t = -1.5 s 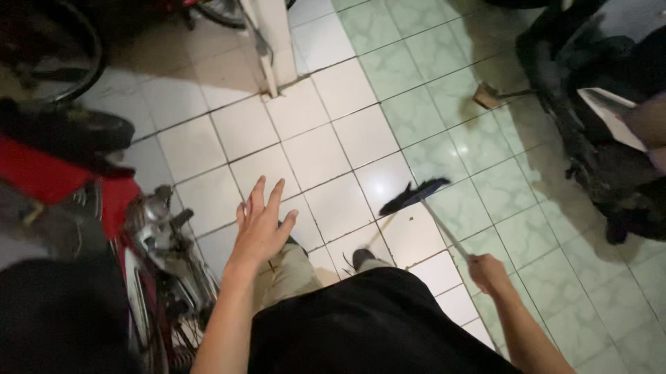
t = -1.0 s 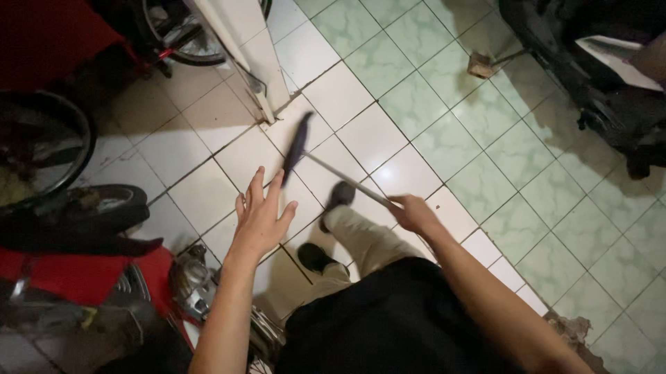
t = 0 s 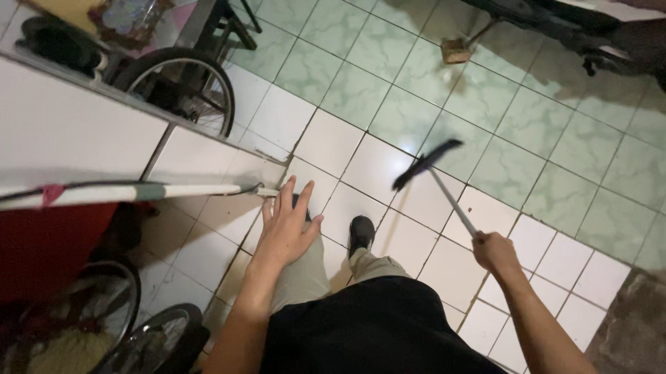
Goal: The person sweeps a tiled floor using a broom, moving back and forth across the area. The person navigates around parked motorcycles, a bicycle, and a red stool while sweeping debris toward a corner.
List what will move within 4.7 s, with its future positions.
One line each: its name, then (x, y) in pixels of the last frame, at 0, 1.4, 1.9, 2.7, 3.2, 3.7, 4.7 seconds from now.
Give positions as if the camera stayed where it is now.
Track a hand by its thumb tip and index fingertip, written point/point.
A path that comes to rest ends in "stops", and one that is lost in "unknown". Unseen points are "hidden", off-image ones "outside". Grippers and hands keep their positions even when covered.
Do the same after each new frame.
broom with purple head, black bristles and grey handle: (436, 178) (412, 184) (321, 153) (335, 151) (316, 144) (460, 261) (510, 314)
left hand: (320, 219)/(308, 181) (329, 213)/(332, 176) (297, 166)/(291, 126) (255, 152)/(260, 117) (265, 152)/(262, 115) (323, 181)/(324, 143) (438, 154)/(459, 120)
right hand: (475, 238)/(476, 238) (436, 268)/(440, 255) (380, 204)/(373, 197) (382, 232)/(386, 224) (365, 213)/(361, 206) (477, 322)/(478, 328) (509, 368)/outside

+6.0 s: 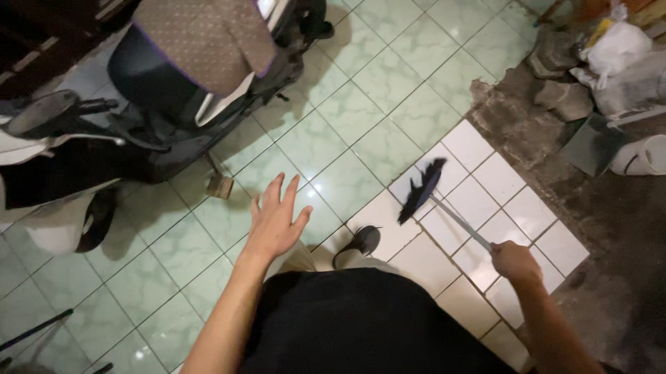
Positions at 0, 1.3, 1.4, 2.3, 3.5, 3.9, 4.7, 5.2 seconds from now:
broom with purple head, black bristles and grey handle: (439, 204) (519, 183) (563, 196) (520, 199) (541, 273) outside (493, 213) (595, 127)
left hand: (309, 210)/(294, 177) (488, 152)/(474, 124) (492, 146)/(478, 117) (566, 222)/(535, 195) (622, 359)/(580, 333) (615, 331)/(575, 304) (569, 286)/(527, 271) (552, 222)/(514, 211)
right hand: (492, 248)/(499, 249) (599, 247)/(593, 252) (635, 255)/(632, 262) (616, 225)/(603, 223) (648, 285)/(632, 275) outside (583, 215)/(568, 210) outside

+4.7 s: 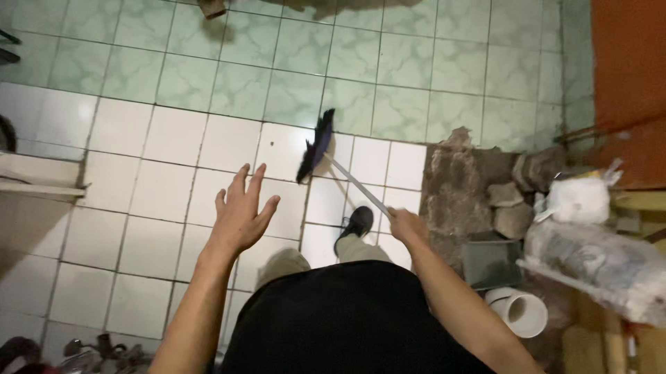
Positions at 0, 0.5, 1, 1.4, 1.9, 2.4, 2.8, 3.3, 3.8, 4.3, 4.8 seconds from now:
broom with purple head, black bristles and grey handle: (334, 162) (471, 170) (390, 64) (469, 101) (449, 47) (330, 71) (315, 118) (200, 149) (143, 164) (159, 125) (61, 111)
left hand: (276, 198)/(262, 166) (316, 147)/(298, 115) (389, 77)/(384, 38) (376, 50)/(370, 13) (411, 44)/(393, 12) (337, 97)/(307, 79) (262, 177)/(229, 169) (151, 240)/(117, 240) (64, 229)/(28, 230) outside outside
right hand: (391, 216)/(389, 208) (517, 236)/(515, 231) (442, 130)/(437, 120) (524, 169)/(528, 166) (515, 114)/(512, 104) (415, 82)/(414, 80) (384, 101)/(387, 103) (272, 122)/(272, 117) (193, 138)/(196, 139) (217, 116)/(223, 116) (131, 130)/(136, 122)

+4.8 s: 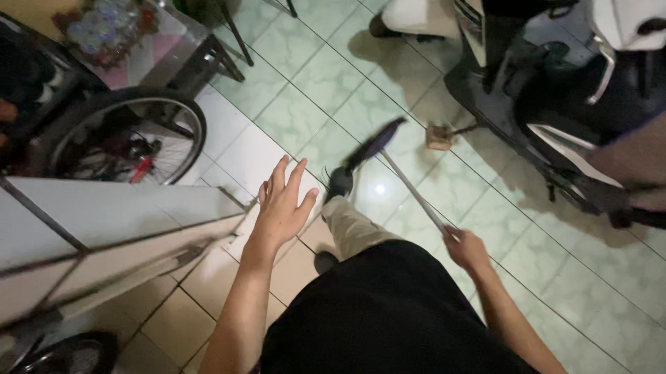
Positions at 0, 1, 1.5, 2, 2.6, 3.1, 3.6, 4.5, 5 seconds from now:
broom with purple head, black bristles and grey handle: (389, 161) (384, 194) (354, 131) (347, 165) (398, 187) (382, 204) (295, 270) (380, 271) (298, 278)
left hand: (315, 191)/(302, 160) (294, 100)/(303, 70) (297, 108)/(314, 83) (306, 80)/(327, 51) (381, 65)/(407, 47) (433, 119)/(460, 118) (403, 172)/(430, 192) (432, 246)/(452, 270) (460, 287)/(476, 310)
right hand: (445, 236)/(446, 226) (401, 260)/(396, 265) (345, 214)/(351, 209) (338, 244)/(340, 240) (354, 249)/(362, 252) (334, 249)/(338, 252) (221, 283)/(216, 281) (304, 260)/(301, 263) (265, 259)/(261, 258)

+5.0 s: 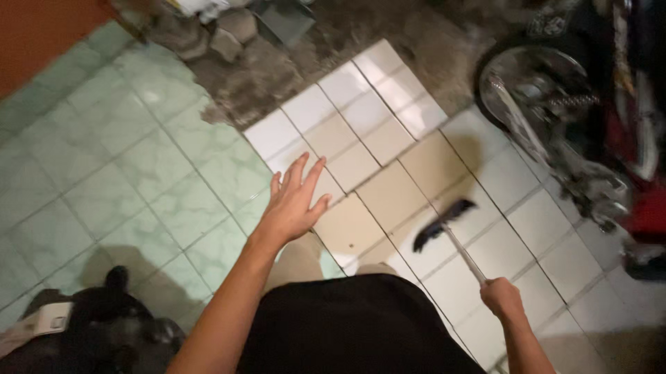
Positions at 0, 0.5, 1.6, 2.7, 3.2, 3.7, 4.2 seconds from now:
broom with purple head, black bristles and grey handle: (452, 236) (299, 106) (328, 71) outside (405, 53) outside (397, 63)
left hand: (327, 199)/(321, 161) (304, 136)/(286, 102) (351, 102)/(313, 104) outside/(421, 1) (469, 9)/(431, 20) (483, 28)/(451, 45) (472, 78)/(442, 98)
right hand: (483, 284)/(483, 283) (373, 138)/(373, 136) (395, 28)/(393, 31) outside outside/(442, 1) outside outside

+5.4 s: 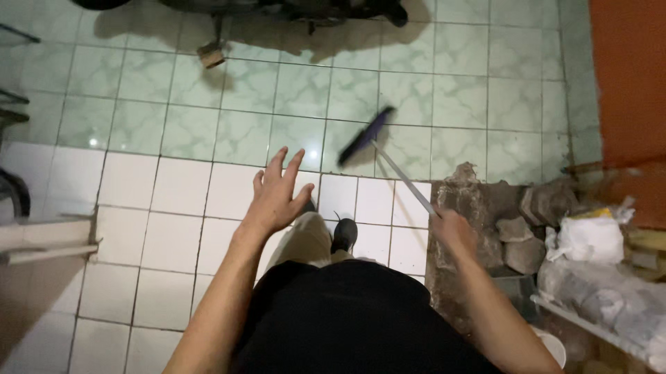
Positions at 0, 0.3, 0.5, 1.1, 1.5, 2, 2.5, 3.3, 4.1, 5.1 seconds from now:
broom with purple head, black bristles and grey handle: (381, 152) (404, 139) (460, 159) (481, 105) (464, 90) (476, 113) (357, 235) (273, 193) (214, 213) (78, 254)
left hand: (311, 187)/(301, 151) (342, 157)/(336, 120) (367, 141)/(362, 106) (463, 103)/(463, 60) (448, 155)/(420, 128) (431, 216)/(394, 205) (371, 282)/(338, 274) (275, 282)/(242, 285) (199, 266)/(158, 263) outside
right hand: (434, 214)/(435, 206) (457, 198)/(456, 193) (501, 233)/(502, 238) (540, 179)/(535, 168) (578, 127)/(576, 119) (528, 118)/(527, 117) (435, 197)/(431, 191) (330, 156)/(323, 158) (277, 171)/(275, 165) (141, 230)/(142, 222)

